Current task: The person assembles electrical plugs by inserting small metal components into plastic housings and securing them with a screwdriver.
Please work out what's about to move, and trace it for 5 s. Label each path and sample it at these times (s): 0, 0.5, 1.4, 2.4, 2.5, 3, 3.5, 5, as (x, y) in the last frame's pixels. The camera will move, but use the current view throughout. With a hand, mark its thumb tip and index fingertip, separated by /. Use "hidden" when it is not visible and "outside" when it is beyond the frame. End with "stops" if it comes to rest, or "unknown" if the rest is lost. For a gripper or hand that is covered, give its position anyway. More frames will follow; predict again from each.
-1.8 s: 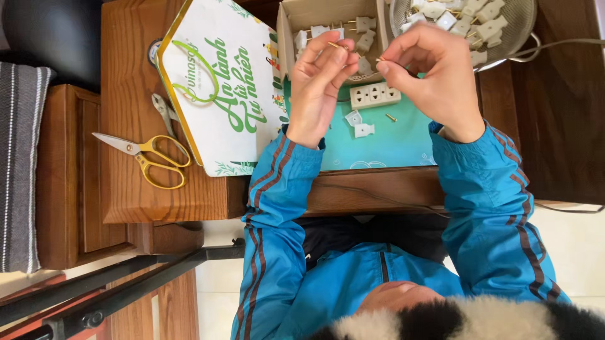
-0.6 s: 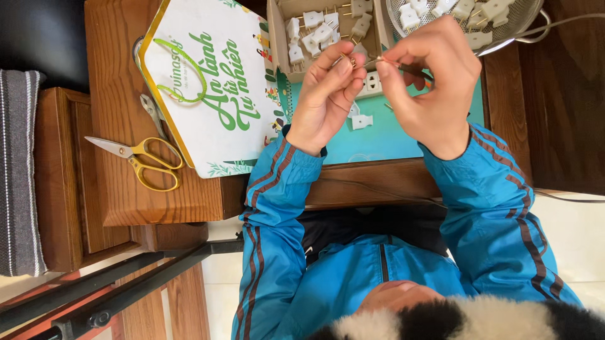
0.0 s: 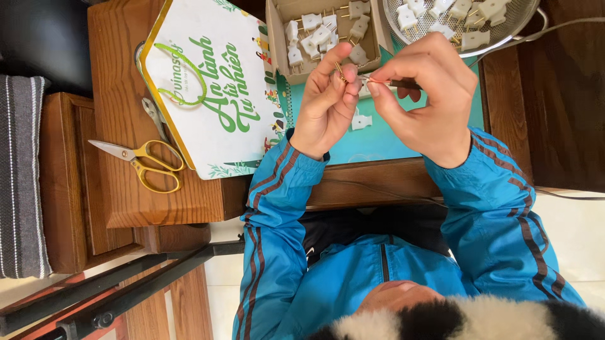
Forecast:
brass plug pin: (340, 73) (340, 65) (344, 62) (345, 61) (345, 61) (346, 62) (333, 51) (354, 55)
dark electrical cord with stripped ends: (395, 83) (391, 81) (391, 76) (385, 74) (385, 74) (388, 75) (393, 67) (381, 152)
left hand: (342, 80)/(348, 46) (343, 72)/(338, 44) (349, 68)/(338, 48) (350, 69)/(339, 50) (350, 68)/(340, 49) (352, 68)/(344, 54) (341, 59)/(332, 37) (355, 68)/(352, 44)
right hand: (372, 74)/(379, 79) (371, 72)/(372, 76) (367, 66)/(373, 71) (365, 61)/(369, 68) (364, 60)/(369, 68) (364, 62)/(368, 70) (373, 46)/(370, 48) (366, 57)/(369, 60)

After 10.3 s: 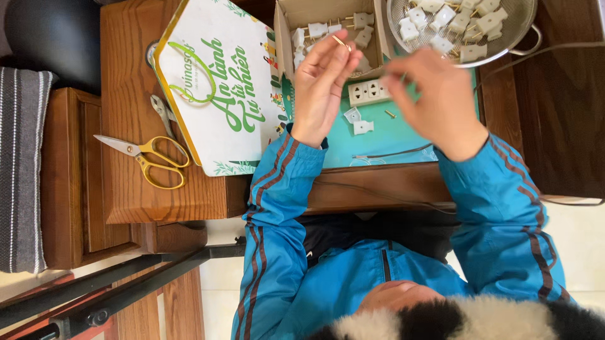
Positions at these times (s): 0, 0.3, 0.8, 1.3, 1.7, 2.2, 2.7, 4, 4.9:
brass plug pin: (341, 42) (337, 42) (343, 46) (337, 45) (343, 48) (356, 58) (358, 59) (350, 59) (348, 56)
dark electrical cord with stripped ends: (388, 155) (388, 155) (376, 158) (388, 130) (398, 89) (380, 85) (381, 82) (375, 89) (382, 89)
left hand: (344, 55)/(344, 34) (341, 52)/(341, 33) (346, 54)/(349, 43) (342, 54)/(343, 41) (346, 55)/(345, 37) (362, 65)/(358, 41) (364, 68)/(359, 46) (357, 67)/(354, 44) (354, 64)/(349, 38)
right hand: (386, 77)/(390, 72) (369, 159)/(373, 139) (367, 157)/(368, 154) (382, 116)/(379, 116) (388, 79)/(391, 75) (376, 74)/(383, 74) (385, 59)/(392, 62) (371, 73)/(370, 74) (375, 69)/(377, 74)

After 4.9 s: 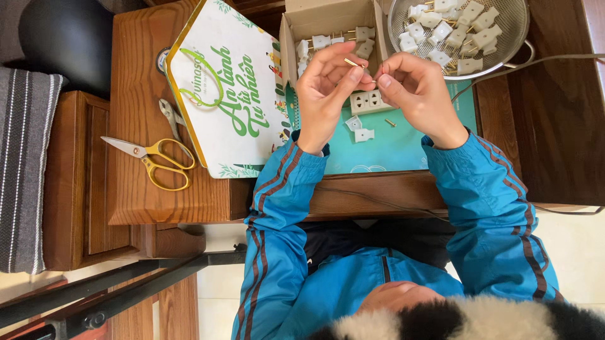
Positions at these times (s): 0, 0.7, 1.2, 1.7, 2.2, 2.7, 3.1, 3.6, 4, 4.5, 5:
brass plug pin: (354, 63) (352, 65) (353, 64) (348, 62) (351, 61) (363, 69) (365, 70) (366, 70) (361, 66) (337, 132) (340, 142)
dark electrical cord with stripped ends: (393, 82) (391, 84) (394, 87) (390, 79) (404, 85) (408, 87) (409, 86) (410, 86) (409, 81) stops
left hand: (359, 71)/(355, 46) (357, 72)/(353, 47) (358, 72)/(353, 47) (354, 69)/(348, 44) (356, 70)/(355, 51) (365, 77)/(366, 59) (368, 78)/(367, 62) (370, 80)/(369, 59) (366, 75)/(363, 57) (342, 136)/(338, 130) (346, 144)/(347, 141)
right hand: (378, 77)/(380, 82) (373, 81)/(376, 85) (377, 82)/(378, 85) (371, 77)/(376, 80) (386, 74)/(391, 81) (386, 74)/(390, 79) (387, 73)/(390, 81) (387, 72)/(391, 79) (390, 67)/(394, 76) (392, 63)/(396, 70) (393, 63)/(396, 70)

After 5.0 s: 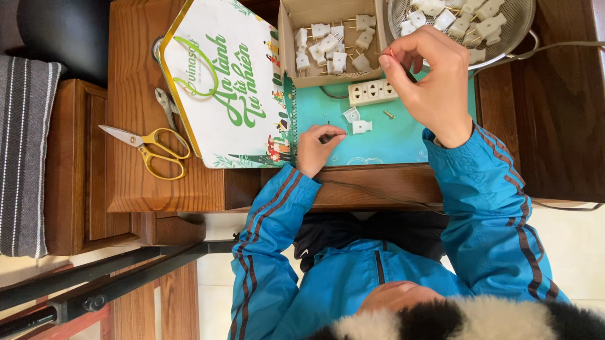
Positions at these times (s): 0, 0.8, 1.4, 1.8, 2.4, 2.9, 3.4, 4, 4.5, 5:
dark electrical cord with stripped ends: (406, 72) (411, 71) (405, 68) (396, 74) (393, 76) (389, 80) (387, 83) (386, 88) (386, 83) (391, 89)
left hand: (343, 137)/(344, 133) (343, 137)/(344, 136) (343, 122)/(340, 110) (382, 92)/(379, 65) (371, 85)/(374, 81) (364, 86)/(364, 82) (366, 92)/(369, 88) (362, 97)/(365, 90) (361, 91)/(365, 89) (374, 99)/(380, 95)
right hand: (387, 54)/(390, 62) (390, 53)/(392, 59) (379, 58)/(381, 61) (377, 78)/(381, 72) (380, 82)/(386, 67) (377, 79)/(378, 72) (379, 80)/(378, 84) (373, 88)/(377, 90) (378, 81)/(377, 87) (377, 94)/(379, 95)

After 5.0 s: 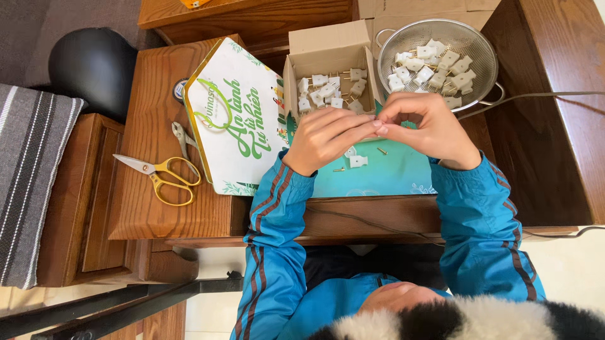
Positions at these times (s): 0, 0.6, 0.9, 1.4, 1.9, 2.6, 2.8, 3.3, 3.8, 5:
left hand: (375, 128)/(380, 125) (366, 127)/(376, 124) (365, 126)/(373, 122) (367, 131)/(369, 126) (367, 124)/(367, 124) (372, 135)/(380, 130) (365, 130)/(376, 126) (367, 130)/(372, 122) (365, 122)/(368, 118) (364, 119)/(368, 120)
right hand: (376, 127)/(377, 128) (383, 122)/(382, 122) (384, 128)/(383, 121) (374, 125)/(379, 125) (377, 118)/(379, 122) (380, 128)/(384, 129) (379, 127)/(382, 127) (382, 123)/(385, 123) (383, 116)/(386, 117) (380, 119)/(381, 118)

